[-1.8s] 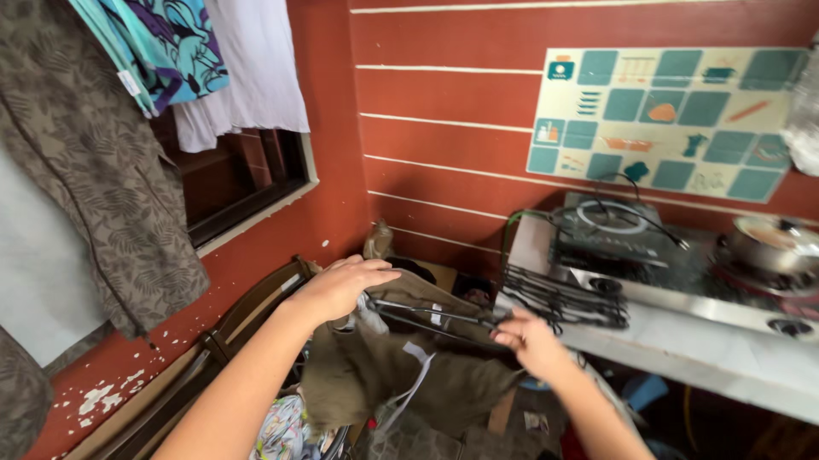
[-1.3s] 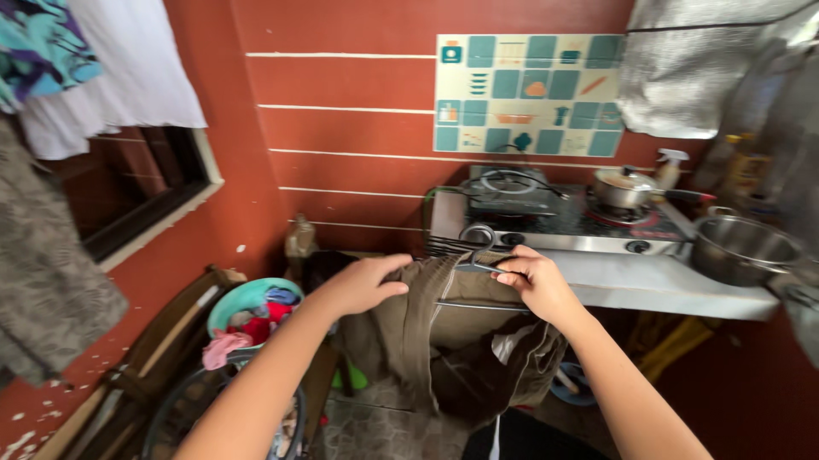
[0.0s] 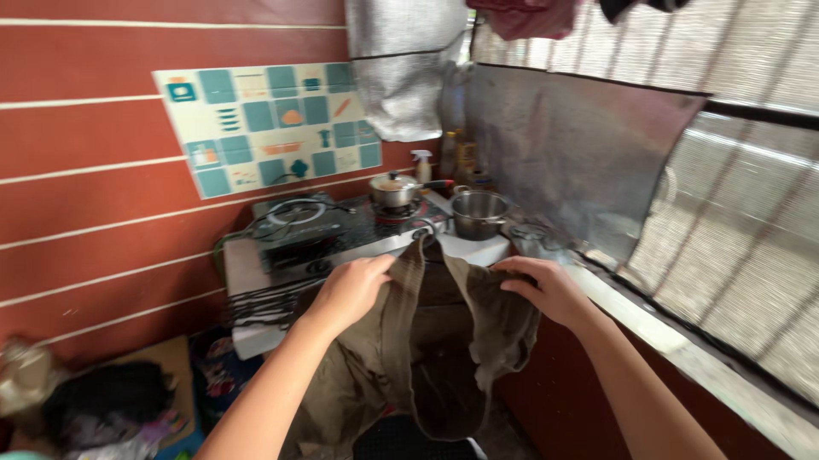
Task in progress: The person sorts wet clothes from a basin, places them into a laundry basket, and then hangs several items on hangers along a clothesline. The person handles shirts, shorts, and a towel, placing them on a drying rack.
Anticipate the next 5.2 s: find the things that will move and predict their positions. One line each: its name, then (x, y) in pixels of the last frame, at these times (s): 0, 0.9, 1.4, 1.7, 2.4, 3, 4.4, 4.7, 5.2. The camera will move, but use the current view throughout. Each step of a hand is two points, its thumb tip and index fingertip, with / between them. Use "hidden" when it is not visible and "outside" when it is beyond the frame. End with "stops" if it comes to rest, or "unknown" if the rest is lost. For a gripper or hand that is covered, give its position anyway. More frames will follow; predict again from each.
olive green shorts: (416, 345) (689, 310) outside outside hidden hidden hidden hidden hidden
left hand: (388, 276)/(393, 263) (599, 200)/(582, 139) (787, 170)/(773, 85) (772, 179)/(757, 90) (218, 382)/(155, 339) outside outside outside outside
right hand: (506, 286)/(499, 269) (795, 172)/(810, 171) outside outside (255, 304)/(235, 238) outside outside outside outside

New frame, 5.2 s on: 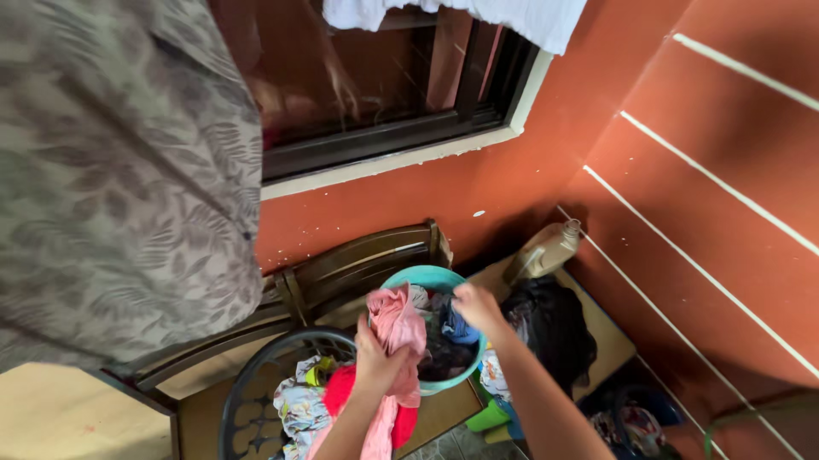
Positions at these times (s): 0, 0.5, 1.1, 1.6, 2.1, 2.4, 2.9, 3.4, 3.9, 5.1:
salmon pink garment: (394, 345) (381, 375) stops
plain red garment: (365, 399) (399, 419) stops
plain blue garment: (461, 325) (458, 318) (343, 316) (310, 422) (279, 438) (279, 438) hidden hidden hidden hidden
blue-violet patterned garment: hidden hidden hidden hidden (426, 305) (359, 355) (297, 447) stops
small mint patterned garment: hidden (429, 328) (429, 328) (429, 328) (429, 328) (429, 328) (429, 328) (430, 316) (332, 333) (273, 430)
left hand: (407, 350)/(360, 313) (390, 398)/(373, 361) (345, 342)/(336, 313) (323, 429)/(313, 401) (373, 376)/(352, 332) (338, 380)/(325, 338) (406, 402)/(385, 359) (420, 395)/(396, 357) (346, 353)/(335, 342) (400, 375)/(377, 346)
right hand: (449, 299)/(452, 289) (452, 349)/(450, 337) (426, 289)/(420, 278) (451, 356)/(451, 355) (416, 307)/(411, 301) (402, 313)/(393, 295) (441, 348)/(437, 322) (428, 315)/(426, 309) (371, 322)/(350, 309) (424, 311)/(419, 303)

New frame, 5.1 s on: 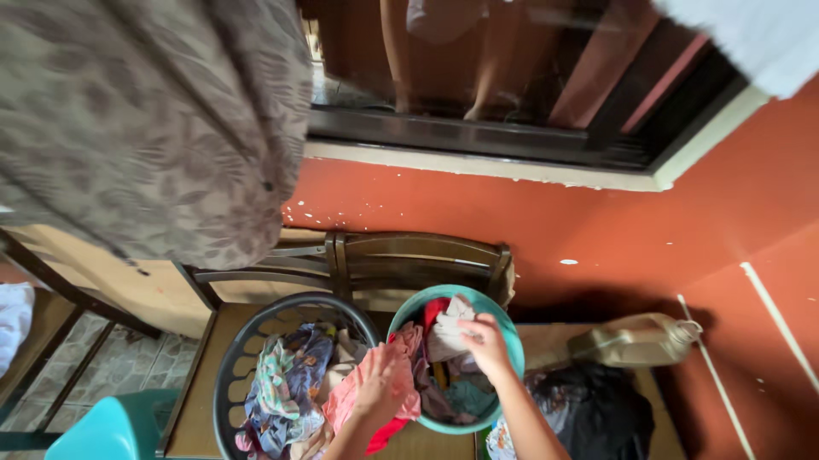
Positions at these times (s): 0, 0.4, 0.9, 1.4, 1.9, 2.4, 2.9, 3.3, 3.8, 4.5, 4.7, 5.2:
beige shorts: (450, 328) (435, 334) (351, 393) (372, 373) (318, 348) (279, 391) (281, 413) (171, 394) stops
red shirt with white print: (435, 310) (435, 310) (435, 310) (435, 310) (435, 310) (435, 310) (435, 310) (435, 310) (435, 310) (435, 310) (435, 310) (385, 332)
teal plastic bucket: (456, 358) (456, 358) (456, 358) (456, 358) (456, 358) (456, 358) (456, 358) (456, 358) (451, 360) (388, 373) stops
left hand: (405, 391)/(395, 348) (403, 363)/(392, 326) (323, 410)/(294, 357) (235, 372)/(245, 344) (142, 402)/(168, 369) (139, 379)/(167, 357) (239, 399)/(231, 370) (378, 436)/(384, 400) (320, 424)/(347, 389) (282, 455)/(269, 396) (328, 440)/(321, 391) (321, 419)/(317, 388)
right hand: (461, 337)/(460, 325) (492, 319)/(486, 308) (404, 409)/(383, 372) (507, 329)/(489, 313) (455, 304)/(440, 290) (350, 307)/(327, 298) (321, 403)/(309, 365) (457, 372)/(466, 347) (387, 399)/(385, 380) (332, 393)/(335, 389) (364, 370)/(363, 349) (390, 325)/(390, 314)

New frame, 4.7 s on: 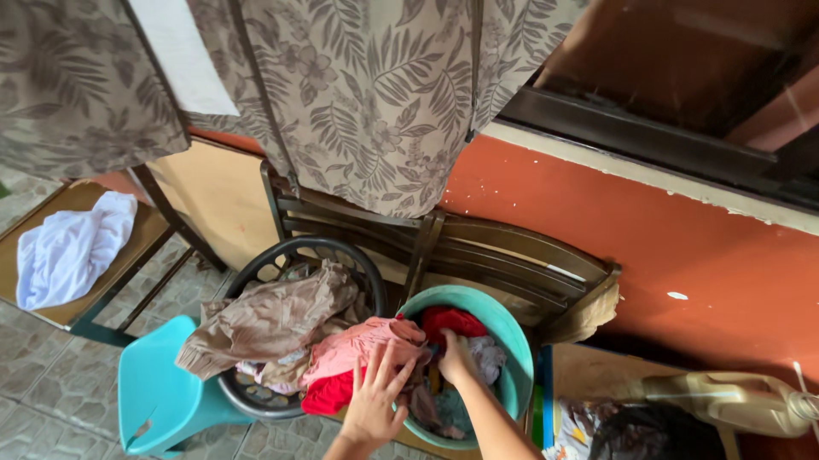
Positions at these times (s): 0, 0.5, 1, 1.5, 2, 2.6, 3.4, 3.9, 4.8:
red shirt with white print: (450, 322) (467, 322) (460, 316) (380, 290) (378, 358) (378, 358) (378, 358) (371, 364) (634, 385)
lilac garment: (484, 356) (484, 356) (484, 356) (484, 356) (475, 356) (486, 339) (315, 274) (289, 306) (289, 306)
left hand: (403, 408)/(407, 360) (397, 386)/(399, 355) (398, 336)/(402, 306) (292, 325)/(291, 291) (409, 421)/(411, 368) (410, 400)/(411, 357) (207, 330)/(194, 289) (305, 415)/(283, 379) (514, 422)/(510, 371)
right hand: (437, 352)/(439, 331) (482, 316)/(482, 305) (549, 312)/(548, 282) (483, 300)/(475, 276) (487, 383)/(481, 367) (509, 340)/(511, 336) (402, 254)/(397, 242) (381, 360)/(428, 318) (670, 372)/(666, 347)

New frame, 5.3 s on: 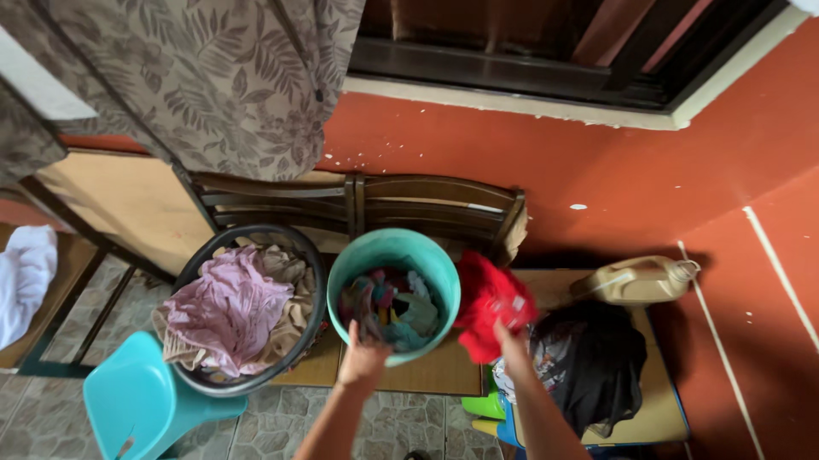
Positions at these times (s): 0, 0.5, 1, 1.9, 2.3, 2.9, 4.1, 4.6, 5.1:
red shirt with white print: (493, 307) (447, 351) stops
light blue dotted garment: (412, 322) (412, 322) (371, 305) (327, 286) (190, 308) (223, 342) stops
yellow garment: (384, 314) (384, 314) (384, 314) (384, 314) (384, 314) (367, 322) (524, 244) (440, 363) (440, 363)
left hand: (379, 360)/(383, 356) (363, 366)/(342, 321) (359, 362)/(333, 321) (325, 363)/(290, 318) (230, 322)/(187, 291) (347, 357)/(327, 324) (462, 271)/(459, 248) (375, 336)/(358, 300) (356, 351)/(330, 304)
right hand: (498, 317)/(504, 305) (389, 312)/(393, 291) (368, 302)/(367, 294) (333, 288)/(333, 281) (250, 277)/(241, 244) (362, 335)/(357, 327) (577, 227)/(612, 170) (462, 321)/(465, 297) (352, 326)/(346, 314)

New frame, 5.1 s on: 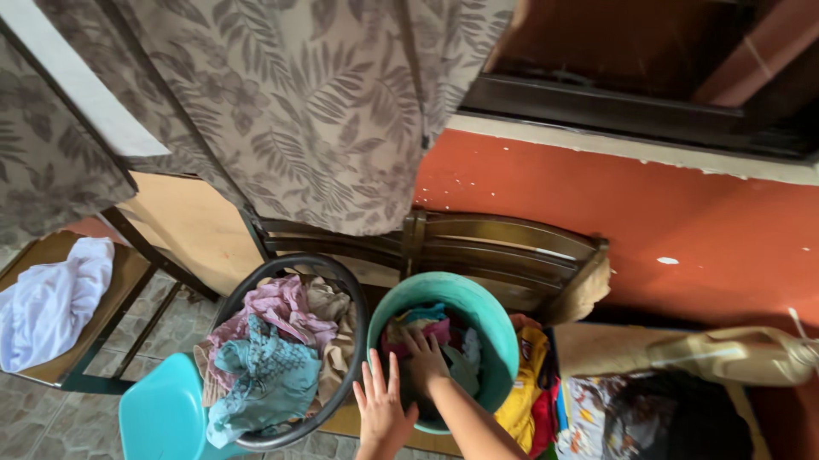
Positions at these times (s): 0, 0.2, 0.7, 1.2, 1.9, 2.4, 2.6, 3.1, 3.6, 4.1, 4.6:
hot pink garment: (422, 333) (406, 333) (567, 307) (545, 403) (545, 403) (545, 403) (545, 403) (545, 403) (545, 403) (545, 403) hidden
cream and blue shirt: (461, 368) (461, 368) (461, 368) (461, 368) (434, 366) (501, 372) (590, 372) (641, 437) (517, 413) (517, 413) hidden
black garment with white label: hidden hidden hidden hidden hidden hidden hidden (408, 347) (408, 347) (408, 328) (402, 326)
left hand: (416, 408)/(390, 352) (414, 407)/(389, 352) (431, 400)/(414, 346) (439, 390)/(420, 344) (434, 394)/(403, 343) (411, 335)/(410, 329) (480, 320)/(480, 315) (593, 452)/(582, 429) (412, 371)/(393, 335) (396, 362)/(383, 327) (411, 370)/(374, 328)
right hand: (407, 372)/(400, 357) (420, 341)/(419, 328) (575, 282)/(574, 246) (502, 376)/(499, 354) (452, 336)/(451, 334) (568, 278)/(562, 253) (673, 253)/(670, 229) (682, 271)/(672, 262) (490, 323)/(484, 301) (406, 354)/(402, 333) (432, 329)/(425, 311)

